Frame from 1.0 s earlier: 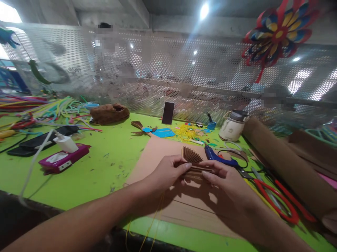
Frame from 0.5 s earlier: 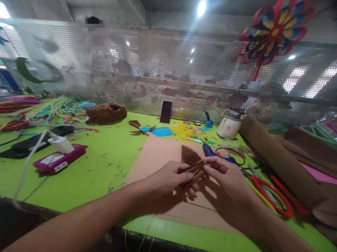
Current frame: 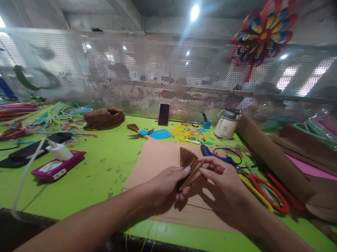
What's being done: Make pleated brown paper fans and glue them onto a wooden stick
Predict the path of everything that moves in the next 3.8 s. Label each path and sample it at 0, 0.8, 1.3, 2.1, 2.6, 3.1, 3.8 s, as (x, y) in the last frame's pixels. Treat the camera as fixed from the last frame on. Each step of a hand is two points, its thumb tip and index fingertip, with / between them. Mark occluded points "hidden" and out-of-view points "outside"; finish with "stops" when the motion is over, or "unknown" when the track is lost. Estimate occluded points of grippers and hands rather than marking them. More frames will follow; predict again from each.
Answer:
small pleated brown paper: (192, 174) (194, 184) (193, 182) (190, 175) (190, 174) (178, 157) (172, 152)
yellow-handled scissors: (246, 181) (246, 181) (246, 181) (246, 181) (246, 181) (247, 184) (264, 180)
left hand: (191, 168)/(194, 186) (195, 180)/(200, 191) (192, 179)/(197, 195) (191, 167)/(197, 173) (191, 162)/(199, 169) (176, 150)/(181, 153) (171, 145)/(174, 149)
right hand: (202, 170)/(200, 163) (200, 188)/(192, 170) (199, 186)/(194, 165) (196, 183)/(190, 165) (194, 182)/(190, 160) (247, 173)/(247, 175) (262, 191)/(262, 190)

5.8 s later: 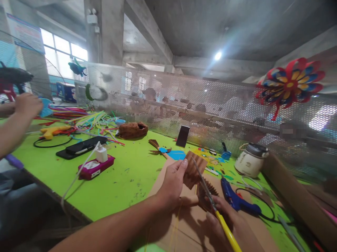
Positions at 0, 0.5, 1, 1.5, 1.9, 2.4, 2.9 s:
small pleated brown paper: (194, 169) (194, 170) (193, 170) (192, 170) (192, 169) (198, 180) (199, 180)
left hand: (194, 160)/(194, 170) (194, 160)/(193, 169) (194, 160)/(195, 170) (192, 160)/(193, 168) (191, 160)/(192, 170) (197, 168)/(199, 180) (196, 168)/(199, 180)

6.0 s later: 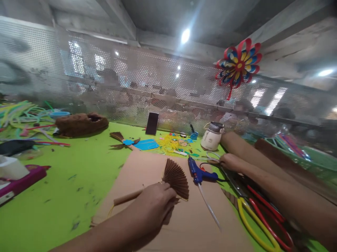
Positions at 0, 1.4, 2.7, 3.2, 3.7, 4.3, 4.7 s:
small pleated brown paper: (171, 208) (179, 217) (133, 206) (116, 179) (106, 155) (167, 186) (168, 193)
brown paper fan on stick: (167, 182) (167, 182) (145, 182) (114, 162) (113, 166) stops
small flat brown paper: hidden (258, 181) (173, 187) (176, 192) (179, 187) (170, 194) (166, 198)
left hand: (176, 200)/(178, 208) (181, 200)/(176, 206) (136, 193)/(134, 201) (121, 169)/(120, 162) (105, 146)/(103, 151) (176, 182)/(171, 185) (170, 184)/(167, 187)
right hand: (217, 162)/(216, 158) (265, 191)/(264, 194) (178, 189)/(176, 192) (182, 192)/(182, 200) (186, 188)/(186, 196) (172, 203)/(166, 193) (174, 206)/(166, 205)

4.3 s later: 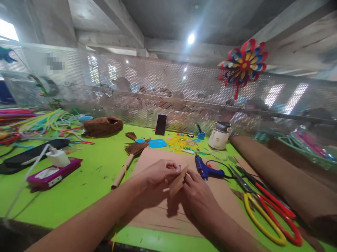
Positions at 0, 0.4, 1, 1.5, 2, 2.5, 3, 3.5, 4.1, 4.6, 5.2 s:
small pleated brown paper: (175, 175) (176, 181) (177, 189) (222, 188) (222, 188) (213, 187) (233, 195) (234, 193) (235, 186) (237, 178) (237, 178)
small flat brown paper: (179, 183) (175, 186) (179, 176) (183, 183) (185, 182) (186, 186) (200, 216) (199, 214) (197, 212) (195, 202) (185, 178)
left hand: (183, 172)/(179, 174) (178, 175)/(176, 178) (182, 171)/(179, 176) (180, 175)/(180, 179) (181, 176)/(182, 180) (182, 179)/(184, 185) (191, 207)/(199, 211) (189, 205)/(197, 210) (189, 203)/(195, 211) (188, 192)/(190, 199) (182, 171)/(181, 171)
right hand: (180, 191)/(174, 182) (182, 193)/(175, 193) (183, 181)/(181, 186) (226, 182)/(228, 184) (225, 183)/(224, 173) (218, 182)/(219, 185) (243, 199)/(239, 198) (245, 195)/(242, 199) (246, 184)/(241, 186) (254, 170)/(250, 169) (239, 163)/(241, 169)

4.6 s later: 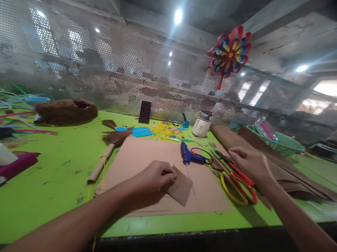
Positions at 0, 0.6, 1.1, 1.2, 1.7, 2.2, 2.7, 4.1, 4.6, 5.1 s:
yellow-handled scissors: (225, 176) (225, 176) (227, 175) (228, 174) (225, 165) (220, 169) (216, 165) stops
small flat brown paper: (180, 186) (171, 166) (172, 172) (172, 172) (171, 173) (172, 173) (168, 160) (174, 168) stops
left hand: (174, 178)/(175, 185) (169, 159)/(167, 159) (169, 163)/(169, 165) (169, 163)/(169, 165) (169, 164)/(169, 166) (169, 165)/(170, 167) (166, 158)/(161, 141) (171, 159)/(175, 156) (170, 156)/(171, 155) (169, 158)/(172, 156)
right hand: (229, 153)/(226, 153) (218, 149)/(219, 153) (236, 184)/(231, 172) (238, 186)/(234, 173) (234, 175)/(228, 165) (226, 174)/(225, 169) (178, 154)/(176, 151) (177, 159)/(177, 155) (179, 157)/(178, 154) (179, 156)/(177, 156)

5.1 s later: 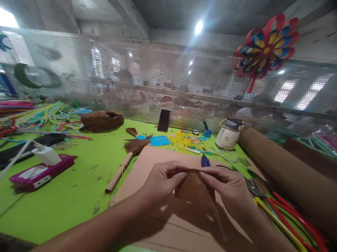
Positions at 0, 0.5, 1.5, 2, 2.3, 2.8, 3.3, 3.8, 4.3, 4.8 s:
small flat brown paper: (194, 188) (196, 198) (194, 203) (193, 204) (194, 204) (193, 202) (193, 203) (194, 206) (195, 203) (198, 198)
left hand: (188, 176)/(191, 174) (191, 181)/(193, 179) (195, 187)/(193, 199) (195, 188)/(193, 199) (196, 187)/(191, 199) (194, 188)/(191, 197) (193, 184)/(191, 197) (196, 187)/(197, 198) (196, 185)/(193, 198) (193, 187)/(189, 205)
right hand: (200, 176)/(198, 174) (201, 182)/(200, 179) (197, 185)/(195, 180) (194, 186)/(193, 184) (194, 183)/(196, 185) (193, 180)/(196, 185) (193, 179)/(197, 186) (192, 179)/(197, 188) (196, 173)/(196, 186) (195, 174)/(202, 183)

